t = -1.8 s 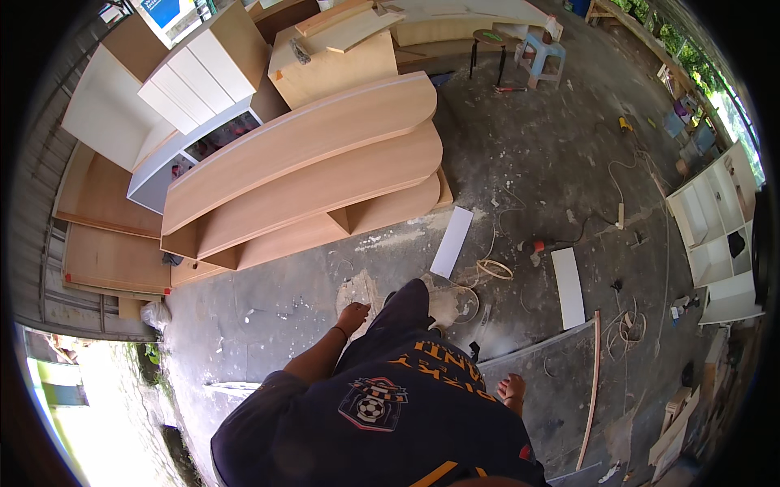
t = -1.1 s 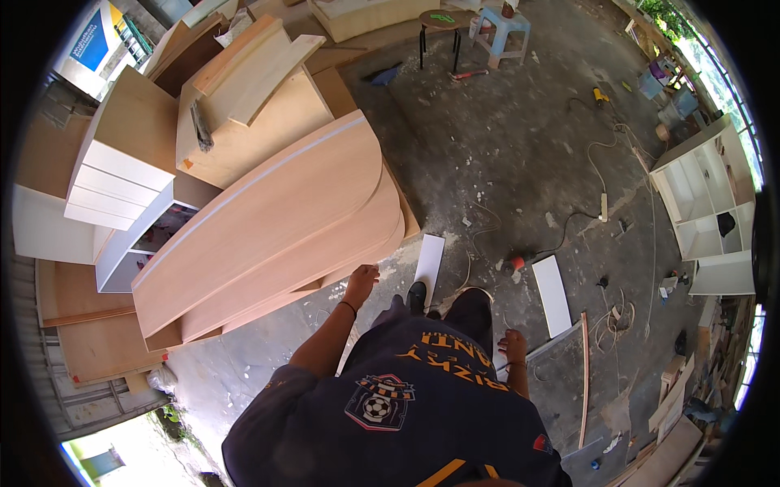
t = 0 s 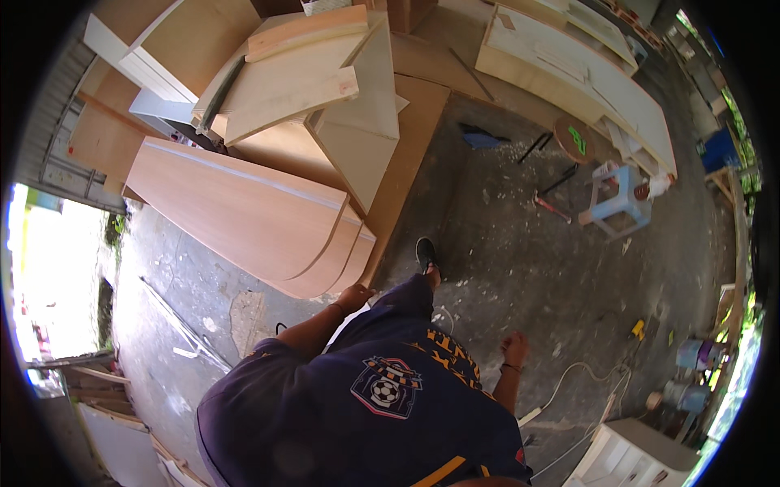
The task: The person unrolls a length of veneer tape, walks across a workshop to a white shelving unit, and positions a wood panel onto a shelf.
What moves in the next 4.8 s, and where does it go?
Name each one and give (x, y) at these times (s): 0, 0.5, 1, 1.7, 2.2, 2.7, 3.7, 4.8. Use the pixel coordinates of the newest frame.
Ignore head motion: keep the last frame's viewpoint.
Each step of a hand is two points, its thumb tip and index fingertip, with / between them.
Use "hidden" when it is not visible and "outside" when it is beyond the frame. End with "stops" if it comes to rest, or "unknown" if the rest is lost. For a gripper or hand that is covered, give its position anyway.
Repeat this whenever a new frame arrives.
left hand: (367, 296)/(368, 294) (372, 241)/(375, 252) (443, 303)/(453, 303) (521, 260)/(523, 255) (560, 240)/(563, 235) (551, 243)/(552, 240) stops
right hand: (512, 332)/(510, 331) (460, 152)/(459, 150) (338, 71)/(325, 68) (332, 84)/(305, 72) (331, 86)/(305, 77) (310, 83)/(295, 78) (316, 96)/(295, 83) (324, 87)/(295, 79)

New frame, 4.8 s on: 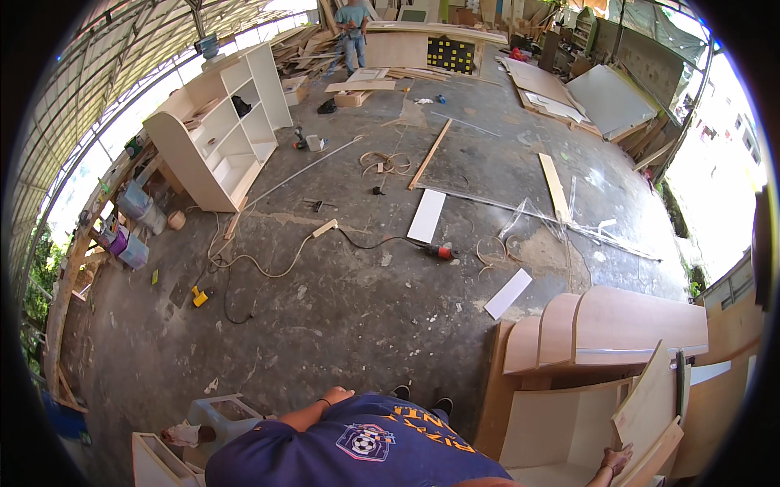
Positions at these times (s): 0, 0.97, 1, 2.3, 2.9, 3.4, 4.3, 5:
left hand: (353, 391)/(347, 398) (353, 392)/(346, 398) (352, 392)/(346, 398) (350, 390)/(344, 395) (341, 386)/(337, 395) (340, 383)/(337, 392) (342, 325)/(340, 336) (338, 270)/(341, 279)
right hand: (608, 453)/(633, 443) (607, 453)/(634, 443) (607, 453)/(633, 443) (602, 454)/(633, 443) (486, 441)/(503, 441) (497, 408)/(502, 409) (479, 320)/(484, 321) (447, 299)/(451, 300)

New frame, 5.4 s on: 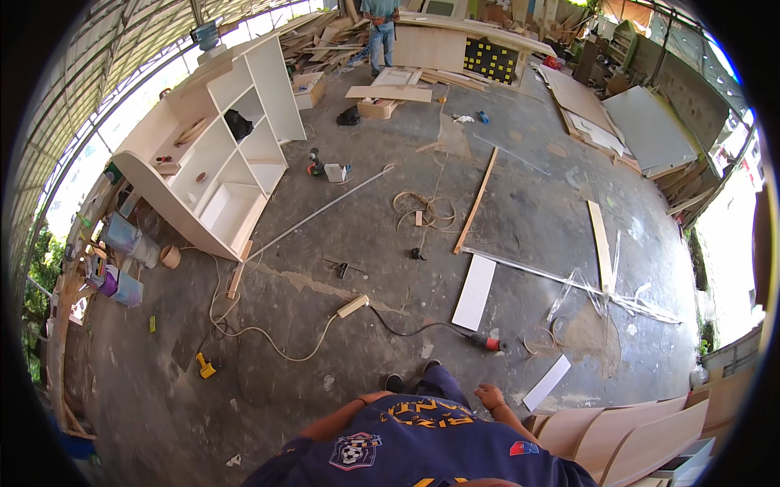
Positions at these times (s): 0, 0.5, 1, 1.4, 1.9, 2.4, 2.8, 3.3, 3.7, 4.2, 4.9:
left hand: (395, 399)/(398, 403) (399, 358)/(403, 361) (412, 323)/(415, 326) (416, 308)/(419, 311) (420, 286)/(420, 290) (432, 276)/(431, 280) (431, 314)/(432, 317) (419, 303)/(420, 299) (368, 288)/(367, 285) (361, 306)/(360, 310) (361, 302)/(363, 305)
right hand: (474, 393)/(478, 386) (481, 375)/(480, 373) (496, 341)/(496, 341) (484, 365)/(484, 367) (476, 367)/(486, 376) outside (506, 435)/(511, 446) (541, 367)/(545, 369) (490, 319)/(488, 318) (413, 254)/(409, 256) (374, 208)/(377, 214)

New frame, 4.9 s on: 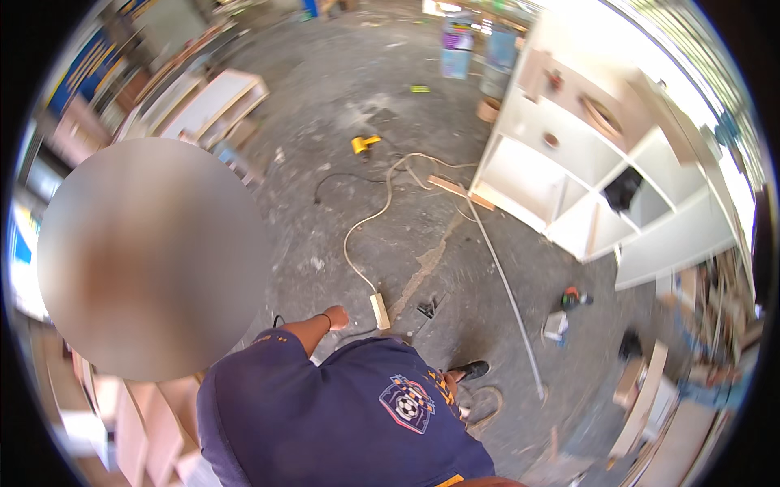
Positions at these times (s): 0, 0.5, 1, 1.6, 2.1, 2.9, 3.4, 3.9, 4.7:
left hand: (343, 326)/(342, 326) (405, 352)/(403, 354) (437, 310)/(435, 308) (491, 294)/(490, 293) (447, 292)/(450, 290) (525, 309)/(520, 317) (489, 320)/(487, 319) (505, 333)/(500, 334) (508, 318)/(499, 318)
right hand: (447, 376)/(443, 376) (535, 391)/(529, 394) (532, 356)/(530, 356) (453, 445)/(456, 445) (504, 424)/(500, 422) (504, 433)/(499, 433) (522, 432)/(518, 431) (523, 437)/(520, 436) (535, 426)/(531, 426)

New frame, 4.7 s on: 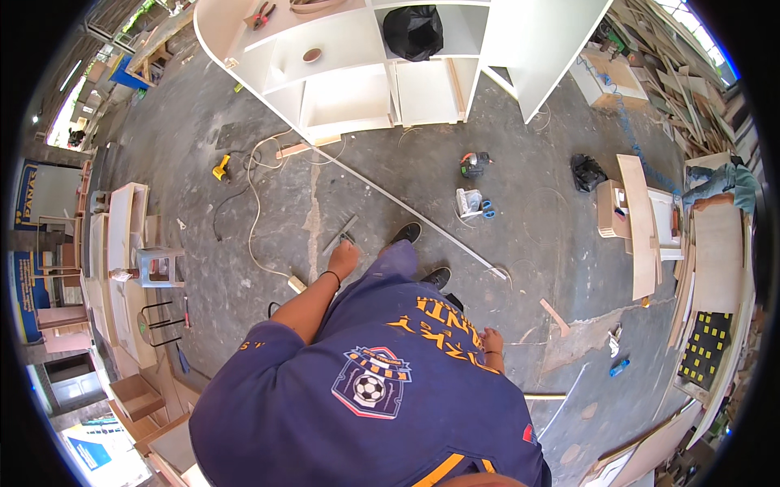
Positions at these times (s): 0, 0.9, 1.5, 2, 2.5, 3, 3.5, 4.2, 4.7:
left hand: (354, 247)/(352, 250) (273, 158)/(276, 165) (290, 110)/(288, 109) (331, 118)/(330, 122) (316, 111)/(317, 113) (316, 105)/(314, 103) (314, 112)/(315, 107) (317, 98)/(309, 93) (238, 73)/(256, 69)
right hand: (485, 327)/(483, 327) (444, 266)/(443, 267) (442, 253)/(442, 256) (427, 268)/(432, 273) (361, 269)/(366, 274) (349, 266)/(351, 272) (349, 256)/(355, 261) (357, 256)/(362, 260) (382, 246)/(384, 249)

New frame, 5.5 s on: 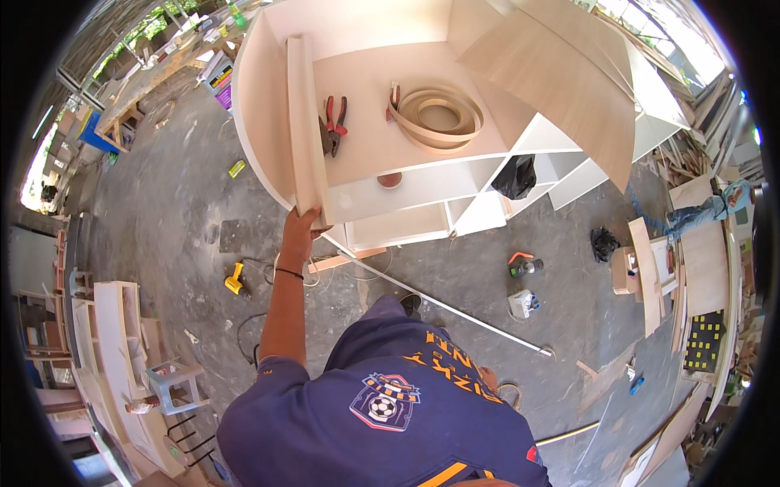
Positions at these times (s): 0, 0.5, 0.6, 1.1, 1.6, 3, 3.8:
long narrow light wood boards: (305, 130) (340, 203) (379, 233) (495, 331) (518, 351) (488, 307) (488, 318)
left hand: (317, 205)/(321, 199) (336, 325)/(322, 311) (339, 347)/(326, 331) (375, 367)/(384, 347) (418, 331)/(428, 309) (398, 93)/(402, 83) (412, 173)/(415, 168)
right hand: (480, 366)/(480, 365) (485, 347)/(487, 342) (478, 335)/(480, 327) (510, 322)/(484, 307) (534, 348)/(512, 335) (504, 311)/(492, 297) (500, 319)/(492, 305)

